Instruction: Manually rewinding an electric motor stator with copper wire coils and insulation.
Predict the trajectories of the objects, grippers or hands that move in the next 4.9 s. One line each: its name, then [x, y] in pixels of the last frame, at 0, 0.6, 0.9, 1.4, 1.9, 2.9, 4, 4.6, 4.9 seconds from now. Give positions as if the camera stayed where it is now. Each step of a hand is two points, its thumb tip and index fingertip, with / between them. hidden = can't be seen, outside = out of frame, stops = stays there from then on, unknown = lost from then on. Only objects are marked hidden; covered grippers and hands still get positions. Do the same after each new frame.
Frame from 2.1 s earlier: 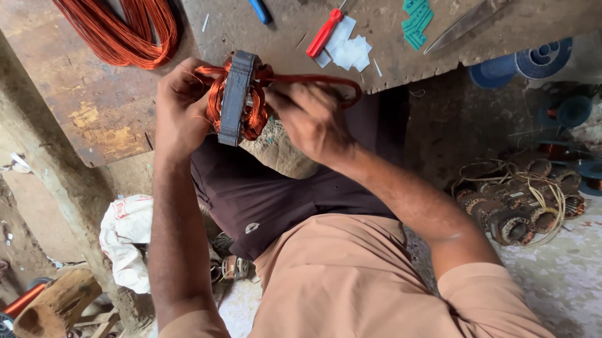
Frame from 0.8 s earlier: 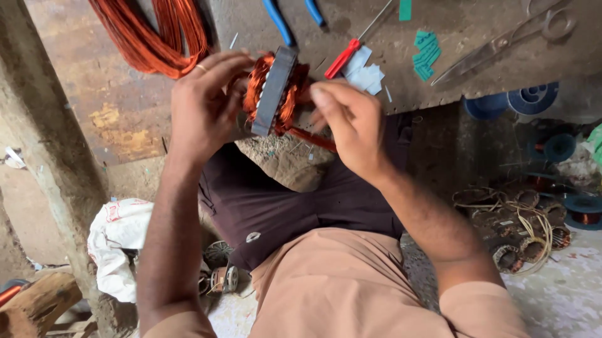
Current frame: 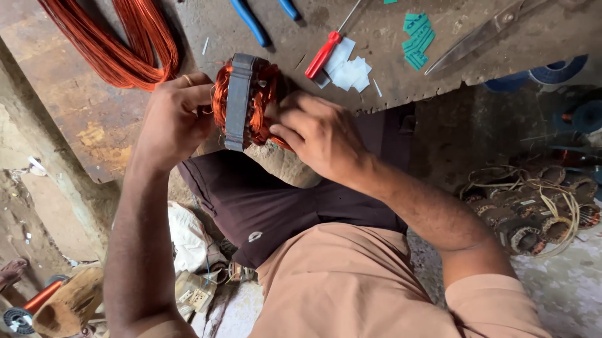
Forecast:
loop of copper wire coil: [279, 141] [280, 137] [280, 137] [275, 152] [297, 150] [297, 150] [283, 149] [284, 151] [286, 153]
small white insulation paper piece: [321, 80] [321, 80] [321, 80] [321, 80] [311, 90] [300, 181] [275, 123] [275, 124] hidden
left hand: [203, 116]/[225, 104] [229, 112]/[239, 97] [229, 113]/[237, 93] [241, 100]/[241, 83] [201, 95]/[204, 75] [287, 176]/[289, 175] [246, 100]/[247, 70] [224, 95]/[240, 66] [236, 99]/[240, 70]
right hand: [277, 126]/[277, 116] [280, 116]/[280, 115] [287, 115]/[280, 114] [278, 133]/[268, 124] [313, 130]/[314, 99] [308, 179]/[309, 170] [280, 119]/[285, 115] stops

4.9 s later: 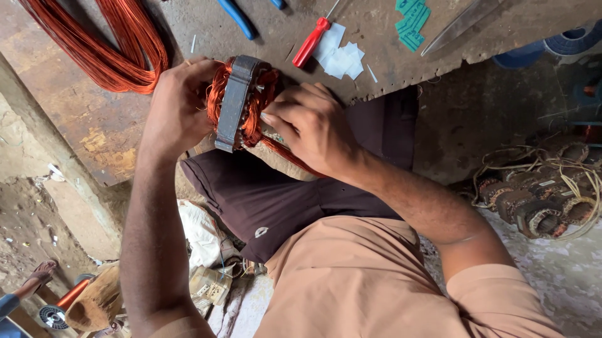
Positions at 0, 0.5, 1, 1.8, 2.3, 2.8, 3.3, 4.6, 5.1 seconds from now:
grey motor stator with copper windings: [236, 103] [231, 101] [232, 100] [197, 119] [196, 121] [207, 138] [210, 130] stops
loop of copper wire coil: [282, 152] [275, 149] [273, 148] [295, 123] [310, 114] [322, 107] [327, 110] [311, 117] [306, 83]
left hand: [225, 102]/[225, 71] [226, 99]/[229, 74] [229, 94]/[230, 79] [196, 82]/[179, 70] [191, 94]/[169, 77] [211, 100]/[210, 72] [192, 68]/[203, 42] [394, 70]/[357, 66] unknown
right hand: [267, 120]/[271, 115] [285, 131]/[264, 109] [273, 145]/[259, 110] [335, 135]/[328, 137] [374, 147]/[365, 129] [392, 113]/[393, 99] [392, 120]/[394, 110] [339, 134]/[330, 126] [290, 88]/[280, 78]

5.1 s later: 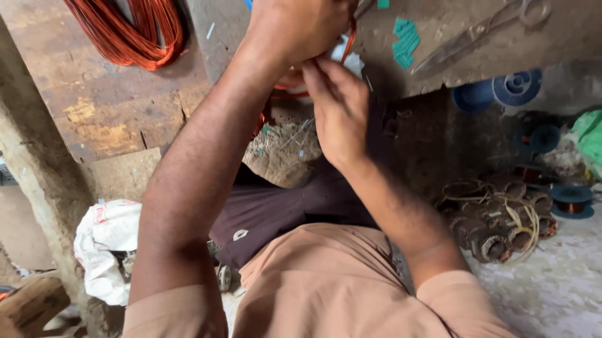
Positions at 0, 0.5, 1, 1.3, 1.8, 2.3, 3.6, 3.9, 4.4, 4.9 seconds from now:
grey motor stator with copper windings: [263, 113] [263, 113] [245, 98] [247, 100] [243, 94] [243, 99] [242, 98] [234, 97] [233, 96] [225, 88]
loop of copper wire coil: [315, 75] [305, 78] [304, 92] [296, 104] [289, 92] [287, 89] [281, 82] [275, 81] [274, 78] [270, 76]
right hand: [308, 68]/[301, 58] [294, 92]/[289, 81] [283, 113]/[280, 106] [275, 117]/[275, 115] [272, 110]/[272, 106] [270, 108]/[273, 105] [265, 114]/[277, 111] [271, 101]/[275, 97] [267, 100]/[279, 103] [264, 100]/[265, 96]

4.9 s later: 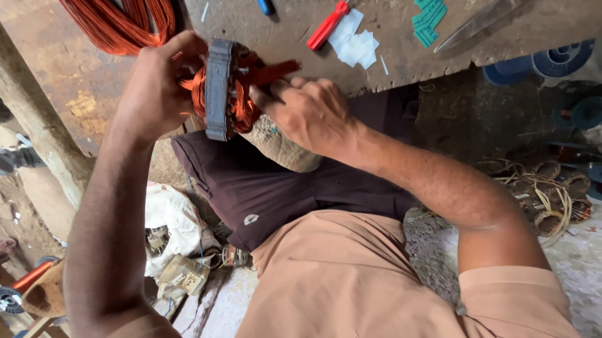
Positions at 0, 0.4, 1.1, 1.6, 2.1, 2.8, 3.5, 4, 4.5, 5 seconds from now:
grey motor stator with copper windings: [222, 90] [233, 97] [235, 100] [232, 84] [239, 91] [240, 93] [240, 97] [239, 97] [239, 96] [234, 98]
loop of copper wire coil: [271, 72] [273, 66] [276, 77] [278, 91] [285, 112] [290, 120] [283, 146] [283, 143] [283, 139] [276, 138]
left hand: [191, 96]/[206, 63] [230, 111]/[224, 78] [205, 113]/[199, 99] [214, 89]/[200, 60] [202, 105]/[208, 67] [216, 109]/[237, 77] [228, 106]/[240, 93] [235, 105]/[246, 83] [233, 106]/[243, 79] [213, 95]/[229, 61]
right hand: [264, 100]/[266, 95] [271, 82]/[277, 83] [263, 144]/[266, 125] [285, 109]/[277, 97] [293, 106]/[303, 93] [305, 112]/[302, 99] [272, 109]/[276, 105] [272, 108]/[287, 110] [268, 107]/[286, 110] [264, 106]/[288, 110]

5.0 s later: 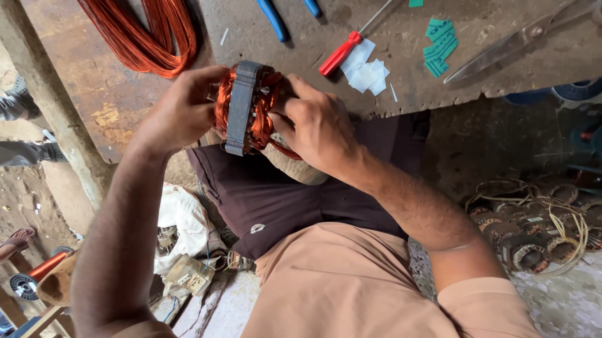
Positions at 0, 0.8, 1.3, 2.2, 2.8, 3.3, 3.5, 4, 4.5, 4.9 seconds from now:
grey motor stator with copper windings: [244, 108] [245, 105] [246, 102] [227, 117] [222, 120] [230, 117] [229, 120] [238, 124] [244, 120] [239, 119]
loop of copper wire coil: [283, 148] [300, 137] [294, 151] [290, 108] [288, 108] [288, 93] [280, 100] [273, 109] [277, 97] [273, 94]
left hand: [223, 105]/[241, 71] [220, 105]/[242, 63] [234, 105]/[239, 66] [216, 88]/[206, 62] [236, 100]/[232, 76] [240, 88]/[230, 67] [237, 88]/[232, 68] [249, 106]/[243, 73] [250, 102]/[236, 70] [241, 114]/[238, 78]
right hand: [273, 118]/[296, 122] [314, 119]/[311, 122] [311, 129]/[275, 114] [324, 124]/[313, 104] [333, 113]/[321, 103] [322, 114]/[305, 80] [323, 102]/[307, 87] [284, 144]/[281, 143] [280, 130]/[280, 126] [284, 124]/[280, 120]

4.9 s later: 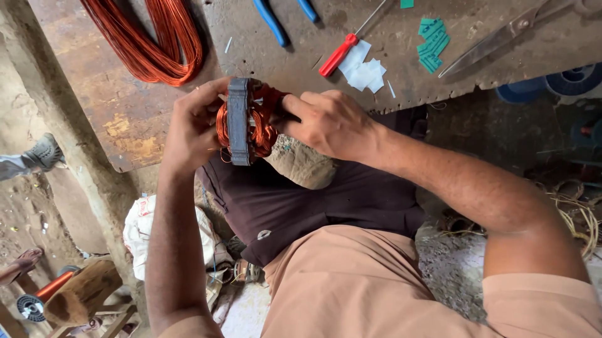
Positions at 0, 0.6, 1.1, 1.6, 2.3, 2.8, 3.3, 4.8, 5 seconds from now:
loop of copper wire coil: [273, 97] [275, 95] [271, 95] [267, 92] [264, 93] [258, 93] [258, 94] [267, 103] [264, 111]
left hand: [243, 116]/[239, 82] [229, 115]/[240, 98] [255, 120]/[255, 113] [240, 120]/[246, 101] [233, 119]/[243, 101] [224, 122]/[235, 99] [221, 122]/[232, 100] [241, 121]/[240, 75] [239, 123]/[239, 76]
right hand: [284, 125]/[281, 121] [275, 126]/[286, 124] [280, 122]/[276, 116] [280, 122]/[286, 119] [266, 120]/[272, 111] [265, 124]/[267, 112] [263, 124]/[261, 110] [270, 121]/[269, 124] [282, 139]/[300, 135]

